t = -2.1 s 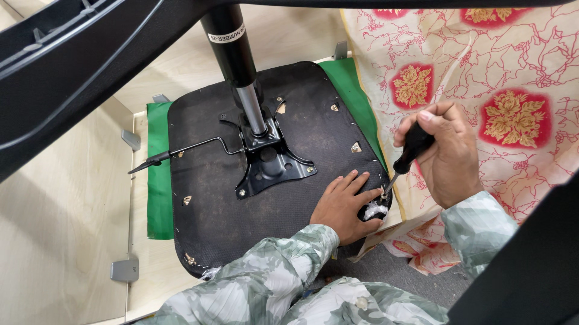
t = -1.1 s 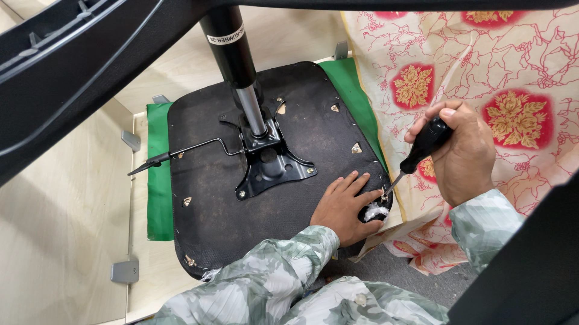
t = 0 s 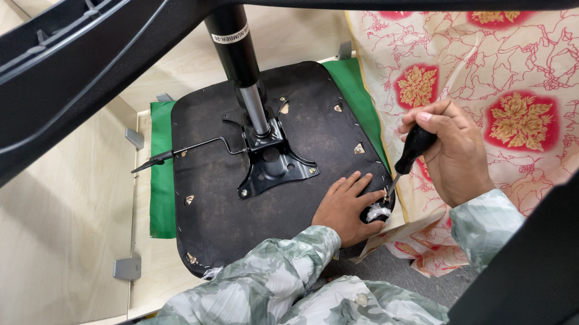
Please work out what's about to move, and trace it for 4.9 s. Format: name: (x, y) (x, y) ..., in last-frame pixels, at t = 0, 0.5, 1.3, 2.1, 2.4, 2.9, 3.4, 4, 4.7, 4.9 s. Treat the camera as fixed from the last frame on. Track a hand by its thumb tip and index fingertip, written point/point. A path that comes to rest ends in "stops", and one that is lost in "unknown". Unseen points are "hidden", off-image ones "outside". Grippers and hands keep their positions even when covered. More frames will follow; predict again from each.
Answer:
right hand: (429, 114)/(424, 115) (425, 119)/(409, 121) (441, 111)/(429, 117) (445, 114)/(422, 120) (446, 115)/(427, 117) (441, 106)/(413, 122) (433, 118)/(426, 121) (445, 107)/(424, 118) (439, 115)/(433, 117) (434, 119)/(420, 121)

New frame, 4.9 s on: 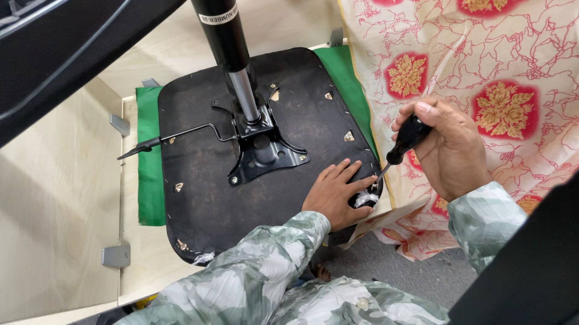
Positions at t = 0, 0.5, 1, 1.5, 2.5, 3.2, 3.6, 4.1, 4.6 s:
black-handled screwdriver: (404, 144) (398, 143) (393, 136) (400, 139) (393, 141) (407, 144) (398, 144) stops
left hand: (370, 212)/(374, 177) (368, 212)/(373, 176) (367, 210)/(372, 171) (378, 192)/(373, 176) (373, 190)/(376, 177) stops
right hand: (428, 107)/(413, 110) (420, 104)/(397, 117) (412, 97)/(398, 111) (428, 100)/(406, 109) (419, 91)/(391, 119) (433, 109)/(414, 115) (422, 109)/(402, 117) (422, 100)/(402, 115) (413, 109)/(403, 113)

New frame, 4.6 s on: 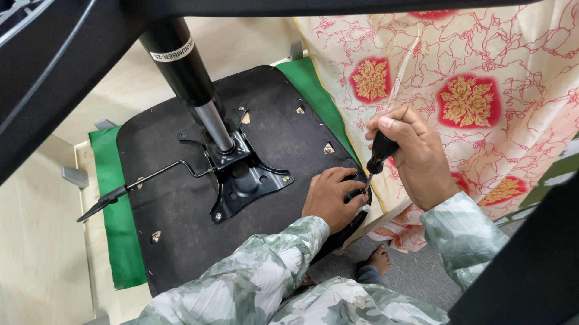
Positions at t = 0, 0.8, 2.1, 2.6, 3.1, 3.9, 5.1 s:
black-handled screwdriver: (380, 154) (382, 155) (383, 154) (386, 152) (384, 152) (380, 154) (392, 155)
right hand: (391, 120)/(382, 125) (402, 118)/(380, 126) (399, 116)/(386, 116) (406, 106)/(386, 125) (401, 113)/(385, 120) (392, 122)/(388, 120) (421, 124)/(398, 127)

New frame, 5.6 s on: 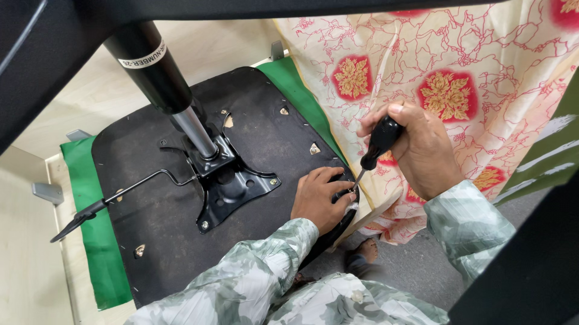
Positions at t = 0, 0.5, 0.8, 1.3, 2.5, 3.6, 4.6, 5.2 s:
black-handled screwdriver: (375, 149) (363, 152) (360, 155) (356, 160) (373, 155) (367, 156) (368, 160) (369, 161)
right hand: (401, 108)/(379, 118) (381, 106)/(354, 130) (367, 123)/(358, 125) (361, 127)/(343, 136) (397, 108)/(370, 127) (377, 110)/(357, 130) (374, 121)/(357, 122) (368, 128)/(364, 128)

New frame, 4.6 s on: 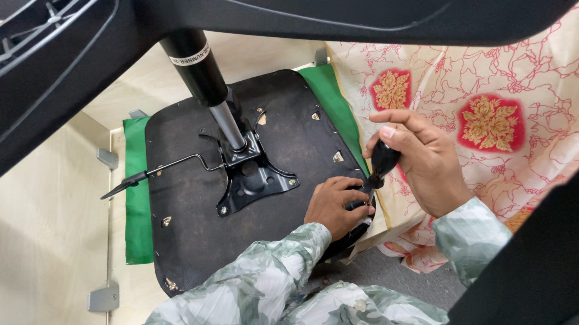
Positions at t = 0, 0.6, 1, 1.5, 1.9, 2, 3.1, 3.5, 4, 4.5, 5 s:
black-handled screwdriver: (381, 167) (382, 169) (390, 169) (396, 166) (382, 167) (380, 165) (386, 167) (386, 166) (381, 169) (384, 161) (380, 168)
right hand: (392, 130)/(376, 130) (386, 136)/(382, 136) (409, 138)/(394, 132) (417, 131)/(400, 137) (392, 131)/(384, 134) (390, 127)/(378, 135) (400, 132)/(387, 125) (404, 125)/(383, 137) (389, 135)/(383, 131) (398, 124)/(380, 133) (382, 130)/(382, 137)

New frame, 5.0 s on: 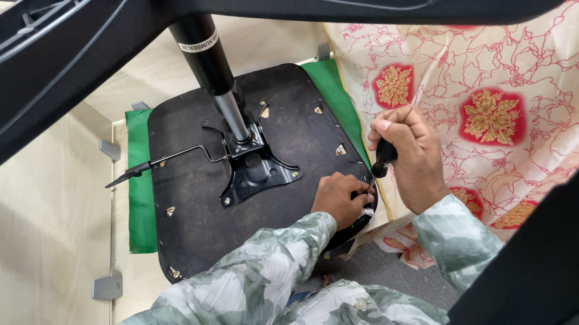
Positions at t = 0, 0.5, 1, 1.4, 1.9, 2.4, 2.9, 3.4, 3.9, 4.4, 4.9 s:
right hand: (386, 122)/(385, 129) (387, 123)/(376, 130) (395, 126)/(379, 125) (390, 134)/(373, 135) (400, 126)/(376, 131) (391, 126)/(389, 121) (401, 133)/(383, 124) (389, 122)/(384, 124) (401, 120)/(387, 132) (390, 129)/(387, 130) (390, 136)/(382, 140)

